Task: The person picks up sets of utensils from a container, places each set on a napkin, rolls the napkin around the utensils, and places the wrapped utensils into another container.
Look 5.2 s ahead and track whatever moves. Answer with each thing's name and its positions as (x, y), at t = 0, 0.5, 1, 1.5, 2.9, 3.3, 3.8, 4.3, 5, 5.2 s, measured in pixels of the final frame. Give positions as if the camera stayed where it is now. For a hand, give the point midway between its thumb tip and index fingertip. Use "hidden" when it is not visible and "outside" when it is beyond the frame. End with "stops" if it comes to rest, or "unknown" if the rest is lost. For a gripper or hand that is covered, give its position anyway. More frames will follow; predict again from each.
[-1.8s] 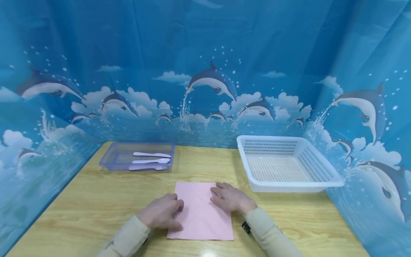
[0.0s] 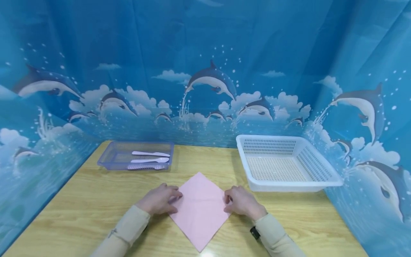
left hand: (179, 204) (179, 205) (180, 207) (180, 204) (139, 166) (133, 164) (129, 163) stops
right hand: (226, 208) (228, 207) (231, 207) (229, 204) (187, 181) (175, 176) (161, 164) (153, 166) (149, 167) (150, 168)

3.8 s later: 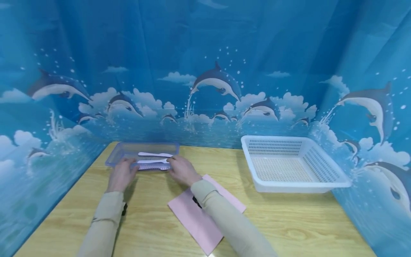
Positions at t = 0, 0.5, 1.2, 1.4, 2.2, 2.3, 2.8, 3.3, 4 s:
white plastic fork: (151, 167) (151, 167) (151, 167) (151, 167) (148, 166) (148, 166) (159, 152) (161, 153) (188, 158)
left hand: (136, 163) (136, 164) (136, 165) (136, 165) (138, 164) (138, 164) (136, 165) (136, 161) (156, 163)
right hand: (167, 165) (159, 166) (155, 168) (156, 168) (151, 167) (151, 165) (162, 155) (169, 156) (192, 152)

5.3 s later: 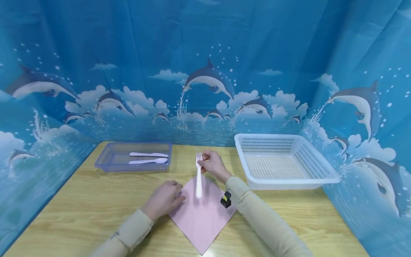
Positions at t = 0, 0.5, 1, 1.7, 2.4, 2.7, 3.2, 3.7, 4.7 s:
white plastic fork: (199, 175) (201, 183) (200, 187) (201, 188) (201, 190) (200, 190) (202, 184) stops
left hand: (184, 194) (188, 210) (188, 210) (187, 211) (187, 211) (187, 211) (185, 202) (171, 181) (152, 161)
right hand: (197, 159) (199, 167) (198, 171) (198, 174) (198, 174) (198, 173) (198, 168) (183, 164) (165, 169)

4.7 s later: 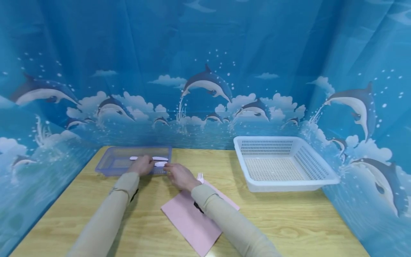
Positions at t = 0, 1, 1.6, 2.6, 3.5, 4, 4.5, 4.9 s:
white plastic spoon: (155, 164) (152, 164) (146, 156) (162, 157) (188, 185) (192, 190) stops
left hand: (153, 165) (154, 160) (152, 153) (172, 153) (190, 174) (192, 181) stops
right hand: (165, 172) (164, 173) (165, 172) (190, 182) (208, 199) stops

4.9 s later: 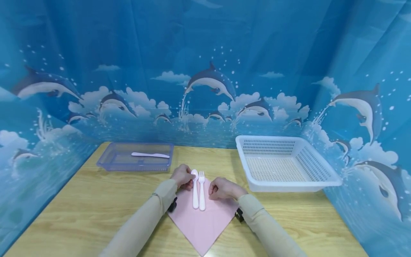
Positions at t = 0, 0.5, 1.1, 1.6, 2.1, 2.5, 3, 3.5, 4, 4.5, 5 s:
white plastic spoon: (195, 189) (196, 190) (195, 191) (197, 179) stops
white plastic knife: (150, 155) (150, 155) (150, 155) (150, 155) (150, 155) (150, 155) (150, 155) (151, 156) (150, 163) (151, 164) (151, 159)
left hand: (193, 177) (193, 177) (192, 177) (187, 172) (177, 161) (166, 155) (151, 156) (149, 158) stops
right hand: (210, 197) (210, 197) (209, 197) (204, 186) (183, 176) (172, 172) (166, 172) (165, 174) stops

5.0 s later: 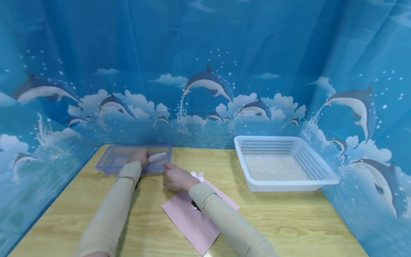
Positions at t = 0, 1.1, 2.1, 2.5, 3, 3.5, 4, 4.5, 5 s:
white plastic spoon: (193, 174) (193, 174) (193, 174) (193, 174) (193, 174) (193, 174) (193, 174) (193, 174) (191, 188)
white plastic knife: (150, 159) (174, 141) (209, 175) (210, 184) (208, 189) stops
left hand: (147, 162) (176, 143) (210, 169) (210, 177) (207, 182) (205, 182) (195, 179) (192, 188) (192, 203)
right hand: (163, 178) (197, 180) (221, 196) (220, 197) (221, 197) (220, 196) (214, 198) (211, 199) (217, 209)

